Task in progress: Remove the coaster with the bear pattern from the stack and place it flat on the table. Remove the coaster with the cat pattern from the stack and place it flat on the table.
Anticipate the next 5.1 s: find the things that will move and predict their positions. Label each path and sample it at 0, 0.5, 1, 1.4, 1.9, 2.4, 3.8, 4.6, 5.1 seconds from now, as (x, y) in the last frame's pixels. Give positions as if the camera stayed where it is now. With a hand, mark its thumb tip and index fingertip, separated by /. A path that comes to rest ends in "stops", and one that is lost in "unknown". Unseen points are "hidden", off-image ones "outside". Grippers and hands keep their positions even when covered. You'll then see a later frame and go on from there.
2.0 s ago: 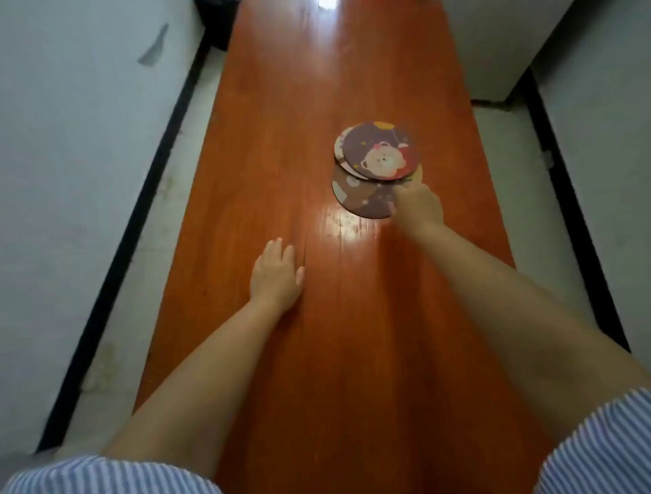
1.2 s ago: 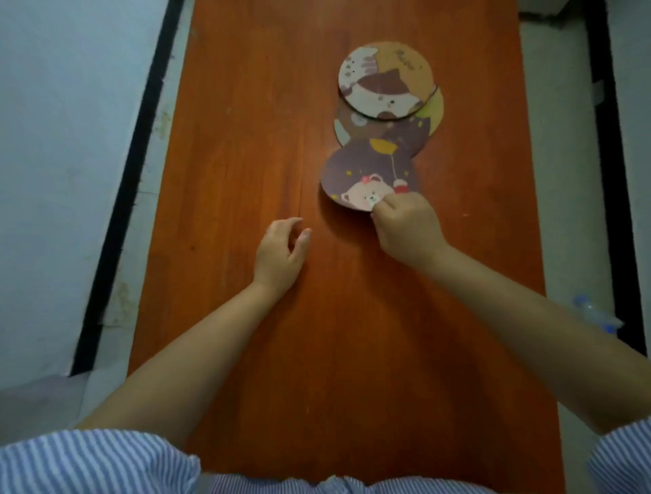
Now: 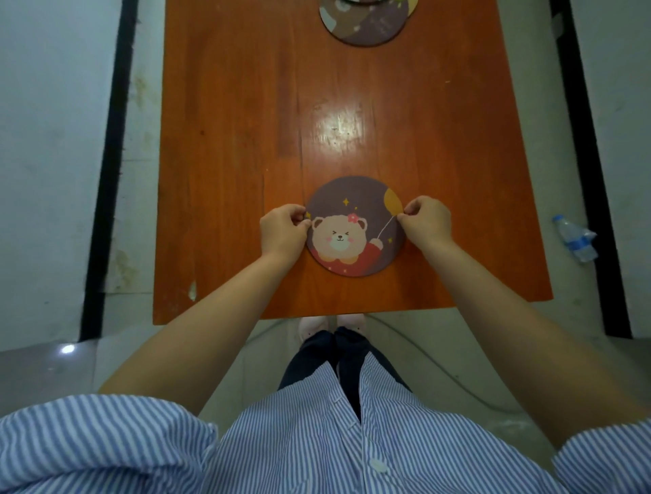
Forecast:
orange Meow cat coaster: outside outside outside outside outside outside outside outside (251, 22)
left hand: (307, 216)/(301, 206) (304, 227)/(299, 218) (303, 218)/(297, 209) (306, 218)/(298, 210) (220, 182)/(214, 179) (55, 98)/(67, 95) outside outside outside
right hand: (402, 213)/(404, 215) (397, 213)/(401, 213) (401, 202)/(400, 204) (395, 203)/(397, 202) (288, 153)/(291, 146) (149, 89)/(167, 87) outside/(326, 4) (247, 25)/(246, 26) (267, 48)/(290, 56)

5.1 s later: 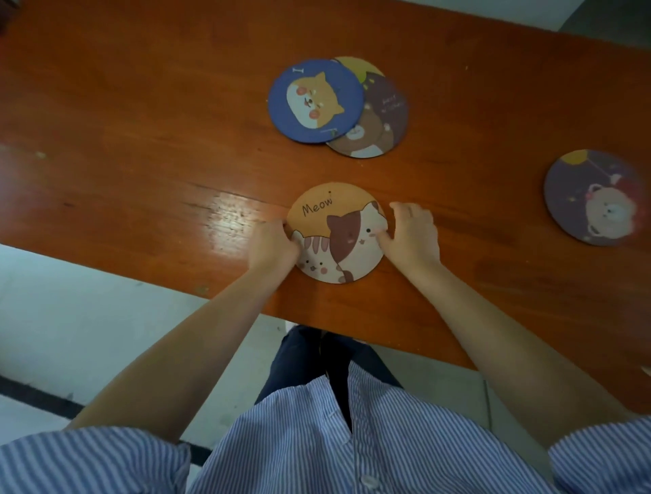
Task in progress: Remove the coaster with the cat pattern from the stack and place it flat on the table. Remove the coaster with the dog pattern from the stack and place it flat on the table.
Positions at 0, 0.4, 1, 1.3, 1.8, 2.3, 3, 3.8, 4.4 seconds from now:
orange Meow cat coaster: (337, 232) (361, 246) (367, 250) (367, 249) (357, 251) stops
blue dog coaster: (315, 101) (315, 101) (315, 101) (315, 101) (315, 101) (312, 94) (204, 174) (189, 199) (185, 195)
left hand: (289, 234)/(289, 236) (314, 222)/(321, 214) (317, 220)/(325, 217) (320, 222)/(324, 222) (239, 180)/(241, 180) (191, 151)/(197, 142) (165, 184)/(158, 179) (146, 208)/(143, 196) (140, 201)/(141, 191)
right hand: (379, 224)/(391, 204) (408, 241)/(412, 247) (414, 246)/(420, 254) (418, 249)/(424, 257) (317, 160)/(321, 146) (305, 134)/(308, 135) (241, 202)/(253, 185) (242, 194)/(247, 193) (238, 193)/(244, 191)

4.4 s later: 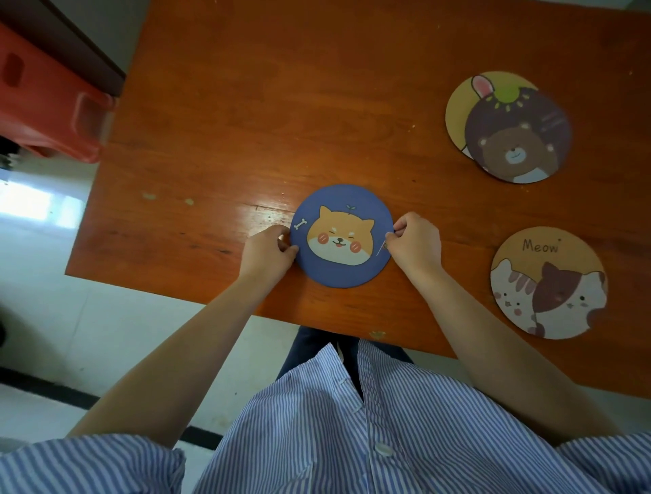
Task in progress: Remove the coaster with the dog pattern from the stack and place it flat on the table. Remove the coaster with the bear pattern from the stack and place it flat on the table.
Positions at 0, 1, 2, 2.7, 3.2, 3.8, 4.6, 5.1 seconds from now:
dark coaster with brown bear: (518, 135) (518, 135) (518, 135) (518, 135) (518, 135) (518, 135) (363, 113) (340, 95)
yellow rabbit coaster: (463, 110) (463, 110) (463, 110) (463, 110) (463, 110) (463, 110) (335, 83) (328, 71)
left hand: (294, 244)/(290, 232) (103, 219)/(113, 210) (104, 49)/(122, 38) (222, 33)/(246, 34) (334, 77)/(357, 77) (348, 79)/(361, 84) (331, 68)/(356, 56) (314, 56)/(308, 67)
right hand: (392, 229)/(395, 225) (154, 181)/(164, 167) (153, 46)/(173, 37) (232, 76)/(244, 77) (374, 109)/(389, 120) (462, 120)/(470, 133) (304, 100)/(297, 100) (293, 98)/(284, 102)

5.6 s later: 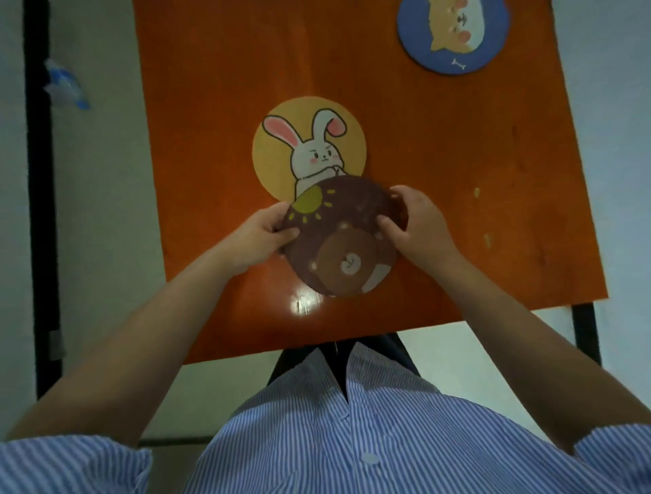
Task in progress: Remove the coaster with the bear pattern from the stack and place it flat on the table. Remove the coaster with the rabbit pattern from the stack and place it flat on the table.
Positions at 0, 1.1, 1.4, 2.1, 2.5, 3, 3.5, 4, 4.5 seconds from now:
dark coaster with brown bear: (341, 235) (389, 246) stops
yellow rabbit coaster: (309, 149) (309, 149) (309, 149) (304, 152) (303, 151) (285, 137) (214, 18) outside outside
left hand: (299, 227)/(321, 208) (335, 232)/(337, 212) (313, 228)/(311, 220) (194, 227)/(207, 201) (213, 176)/(223, 170) (264, 108)/(267, 103) outside outside outside
right hand: (376, 215)/(387, 190) (434, 227)/(448, 243) (408, 213)/(419, 213) (275, 201)/(294, 182) (276, 195)/(289, 187) (242, 159)/(246, 165) (231, 71)/(241, 91) (216, 22)/(239, 27) (210, 34)/(224, 42)

